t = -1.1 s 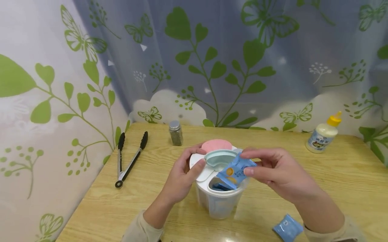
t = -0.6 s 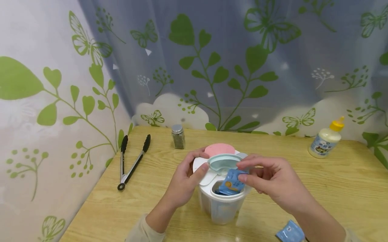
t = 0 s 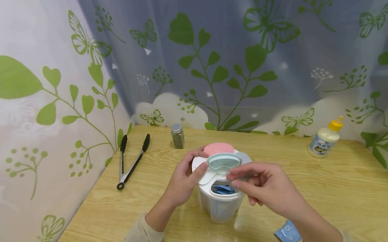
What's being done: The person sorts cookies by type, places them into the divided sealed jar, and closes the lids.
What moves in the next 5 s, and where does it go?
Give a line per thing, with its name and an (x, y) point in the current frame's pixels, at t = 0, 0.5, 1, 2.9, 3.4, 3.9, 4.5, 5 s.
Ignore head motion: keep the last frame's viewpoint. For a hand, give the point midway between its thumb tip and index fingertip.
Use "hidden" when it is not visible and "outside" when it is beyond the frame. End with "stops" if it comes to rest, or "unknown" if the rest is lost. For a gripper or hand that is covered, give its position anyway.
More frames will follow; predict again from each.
light blue cookie packet with white logo: (289, 233) (289, 233) (289, 233) (292, 229) (287, 220) (285, 211) (282, 201) (277, 194)
right hand: (231, 175) (252, 178) (272, 196) (286, 228) (280, 210) (281, 201) (279, 192) (273, 184)

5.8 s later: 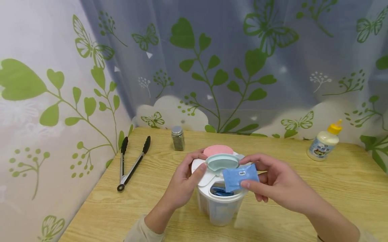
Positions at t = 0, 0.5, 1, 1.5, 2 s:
light blue cookie packet with white logo: (241, 177) (237, 175) (232, 184) (227, 189) (229, 192)
right hand: (240, 171) (239, 173) (235, 177) (234, 185) (243, 168)

